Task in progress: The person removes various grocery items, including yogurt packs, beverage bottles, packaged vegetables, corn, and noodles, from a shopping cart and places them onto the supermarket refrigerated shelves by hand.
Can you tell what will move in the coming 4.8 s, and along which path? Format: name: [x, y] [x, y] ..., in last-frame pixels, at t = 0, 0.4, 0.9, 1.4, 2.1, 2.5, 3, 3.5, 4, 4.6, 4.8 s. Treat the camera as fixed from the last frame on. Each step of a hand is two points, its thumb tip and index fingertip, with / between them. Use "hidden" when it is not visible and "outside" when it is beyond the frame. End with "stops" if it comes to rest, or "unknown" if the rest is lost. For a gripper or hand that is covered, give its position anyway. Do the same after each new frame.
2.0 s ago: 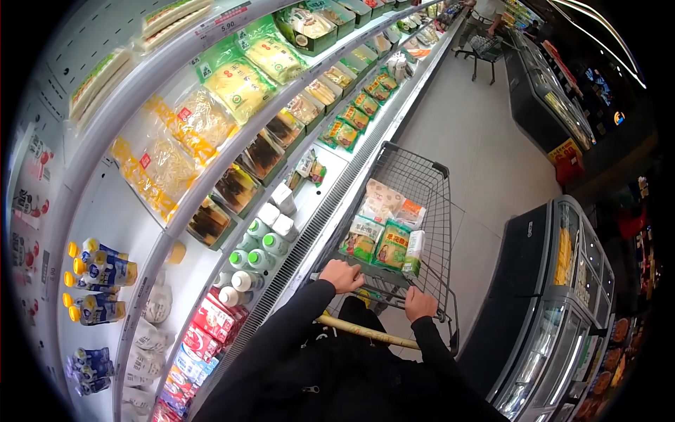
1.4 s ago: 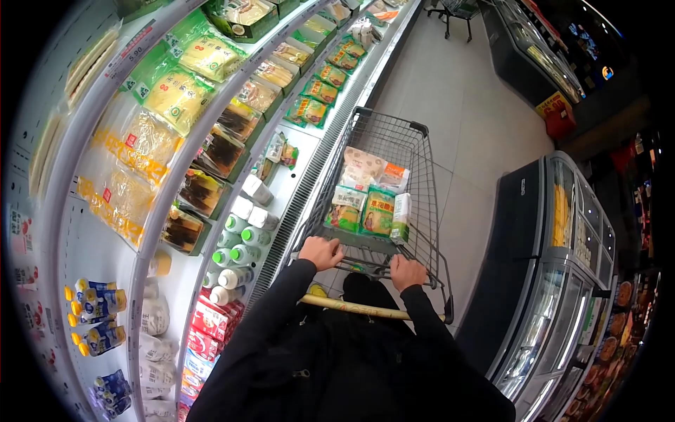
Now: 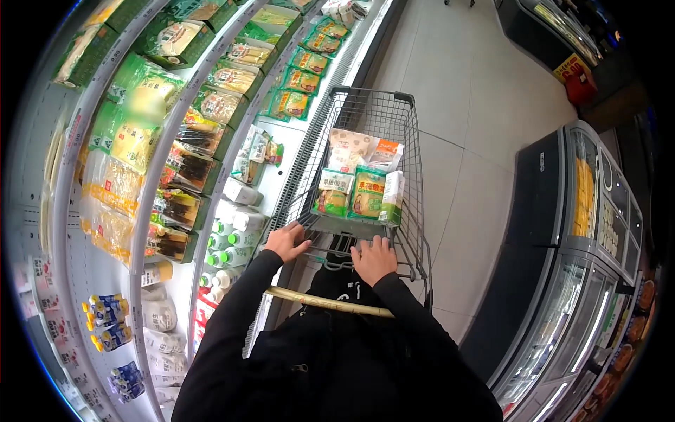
gray wire shopping cart: [362, 190] [359, 172] stops
white coconut water carton: [392, 198] [392, 198] [394, 197] [391, 195] [380, 198] [381, 193] [368, 219] [307, 168] [244, 185] [256, 200] [260, 200]
left hand: [310, 244]/[300, 240] [369, 209]/[362, 202] [389, 202]/[380, 204] [381, 175]/[383, 185] [320, 175]/[376, 159] [393, 265]/[349, 171] [374, 274]/[324, 181] [262, 214]/[212, 155] [232, 191]/[206, 181] [248, 200]/[232, 206] [254, 200]/[236, 205]
right hand: [356, 249]/[367, 249] [373, 206]/[381, 199] [385, 205]/[398, 203] [387, 199]/[390, 199] [364, 266]/[409, 239] [341, 270]/[370, 215] [397, 242]/[353, 203] [281, 201]/[283, 167] [242, 197]/[225, 176] [254, 201]/[241, 194] [258, 196]/[246, 195]

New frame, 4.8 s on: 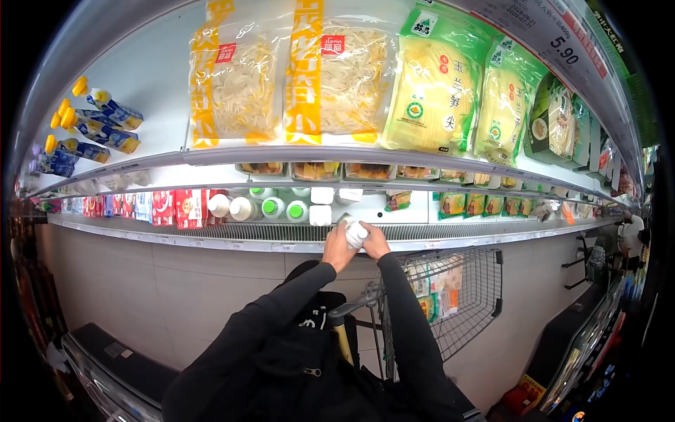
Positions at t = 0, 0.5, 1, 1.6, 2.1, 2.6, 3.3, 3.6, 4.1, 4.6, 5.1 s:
gray wire shopping cart: [432, 299] [432, 299] [432, 299] [432, 299] [442, 309] [452, 309] [470, 312] [477, 313] [488, 310] [501, 314] [506, 313]
white coconut water carton: [354, 233] [345, 220] [343, 214] stops
left hand: [359, 248]/[345, 223] [352, 246]/[338, 219] [350, 250]/[338, 221] [368, 250]/[361, 226] [410, 336]/[399, 322] [426, 327]/[418, 318] [450, 320]/[444, 315] [458, 319]/[453, 314] [467, 315]/[463, 311] [476, 314]/[475, 311] [479, 312]/[477, 310]
right hand: [362, 241]/[357, 221] [348, 227]/[345, 214] [360, 240]/[360, 222] [417, 326]/[424, 316] [420, 360]/[414, 358] [437, 359]/[429, 358] [459, 354]/[450, 358] [465, 352]/[457, 357] [473, 347]/[467, 352] [481, 344]/[475, 350] [484, 341]/[479, 349]

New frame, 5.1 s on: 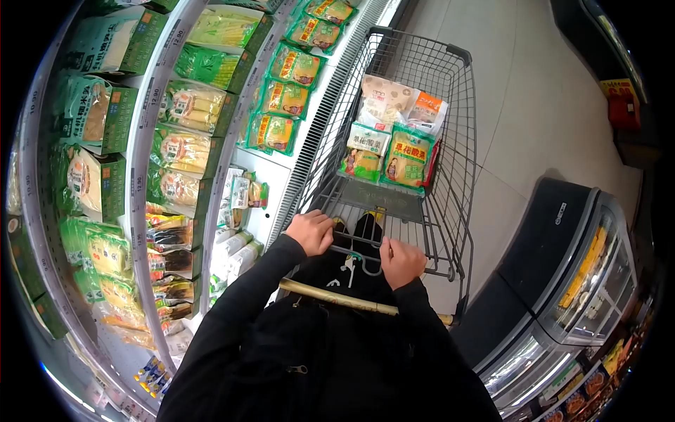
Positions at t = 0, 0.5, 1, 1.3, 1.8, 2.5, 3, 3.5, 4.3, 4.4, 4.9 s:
white and green pickled cabbage bag: [364, 153] [364, 153] [364, 153] [360, 152] [360, 156] [381, 152] [470, 203] [490, 205] [432, 217] [431, 212] [395, 196]
left hand: [328, 231]/[329, 228] [332, 230]/[334, 225] [351, 192]/[347, 179] [356, 170]/[340, 158] [355, 164]/[343, 158] [383, 177]/[380, 165] [430, 304]/[456, 287] [421, 330]/[447, 323] [222, 338]/[240, 309] [210, 341]/[225, 320] [147, 311]/[153, 297]
right hand: [387, 240]/[394, 253] [387, 237]/[393, 246] [395, 190]/[396, 189] [383, 179]/[391, 172] [372, 162]/[384, 161] [414, 157]/[402, 154] [464, 218]/[419, 197] [457, 254]/[404, 246] [319, 310]/[282, 350] [313, 306]/[275, 339] [191, 306]/[198, 339]

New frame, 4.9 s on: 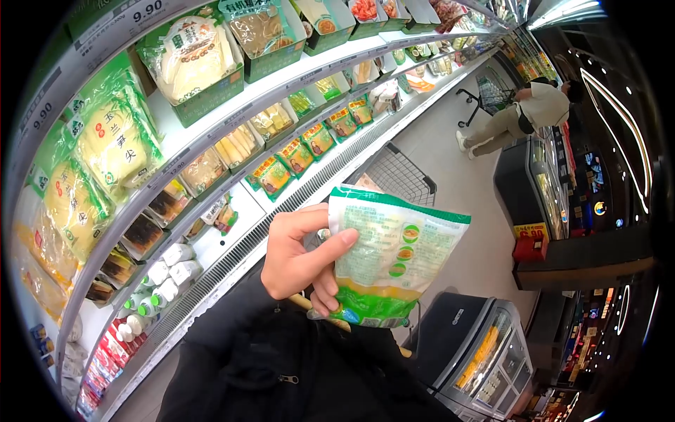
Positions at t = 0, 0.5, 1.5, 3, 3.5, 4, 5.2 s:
white and green pickled cabbage bag: [388, 256] [403, 259] [420, 271] [399, 265] [398, 265] [353, 231] [286, 231]
left hand: [349, 233]/[355, 224] [358, 223]/[369, 214] [376, 232]/[389, 213] [354, 225]/[365, 194] [350, 218]/[358, 189] [331, 216]/[340, 205] [271, 220]/[279, 220]
right hand: [393, 244]/[337, 294] [414, 245]/[352, 295] [432, 270]/[386, 280] [408, 284]/[355, 295] [410, 278]/[356, 290] [380, 255]/[405, 219] [315, 242]/[307, 240]

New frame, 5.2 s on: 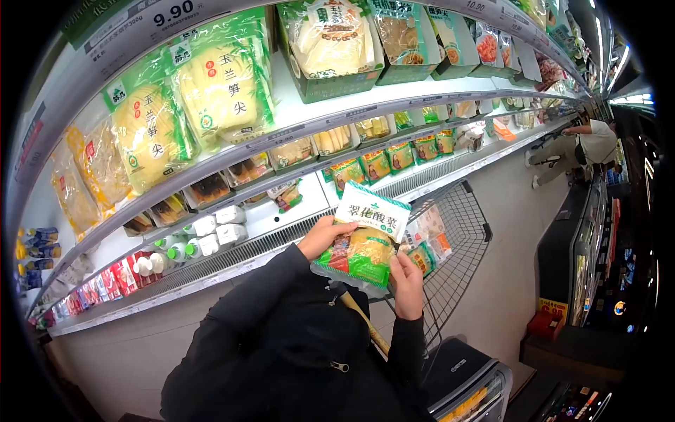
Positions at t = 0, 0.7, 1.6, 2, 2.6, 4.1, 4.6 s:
gray wire shopping cart: [424, 253] [424, 253] [424, 253] [424, 253] [424, 258] [440, 248] [454, 240]
white and green pickled cabbage bag: [364, 237] [298, 239] [269, 193] stops
left hand: [356, 223]/[360, 225] [283, 237]/[278, 244] [295, 224]/[295, 216] [428, 283]/[429, 271] [387, 301]/[390, 281] [426, 280]/[426, 262] [448, 265]/[454, 250]
right hand: [393, 258]/[384, 253] [298, 237]/[305, 230] [341, 211]/[337, 202] [430, 290]/[430, 287] [425, 320]/[421, 329] [454, 303]/[451, 308] [469, 287]/[466, 292]

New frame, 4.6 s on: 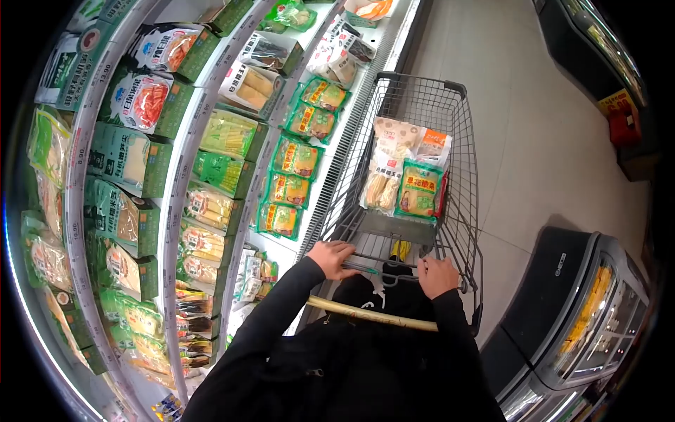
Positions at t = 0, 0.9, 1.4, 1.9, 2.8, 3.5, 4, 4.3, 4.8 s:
gray wire shopping cart: [408, 185] [416, 161] [421, 145] stops
green and yellow pickled cabbage bag: [420, 191] [420, 191] [420, 191] [424, 184] [426, 193] [443, 180] [452, 177] [450, 163] [485, 174]
left hand: [357, 270]/[354, 248] [368, 241]/[363, 219] [385, 240]/[381, 223] [417, 196]/[406, 190] [412, 185]/[406, 186] [434, 189]/[429, 160] [453, 223]/[445, 179] [455, 220]/[448, 172] [450, 247]/[475, 212]
right hand: [421, 262]/[428, 265] [433, 231]/[440, 235] [424, 243]/[436, 228] [434, 189]/[437, 190] [425, 190]/[430, 188] [458, 209]/[472, 179] [479, 240]/[492, 208] [485, 229]/[495, 196] [504, 149]/[433, 143]

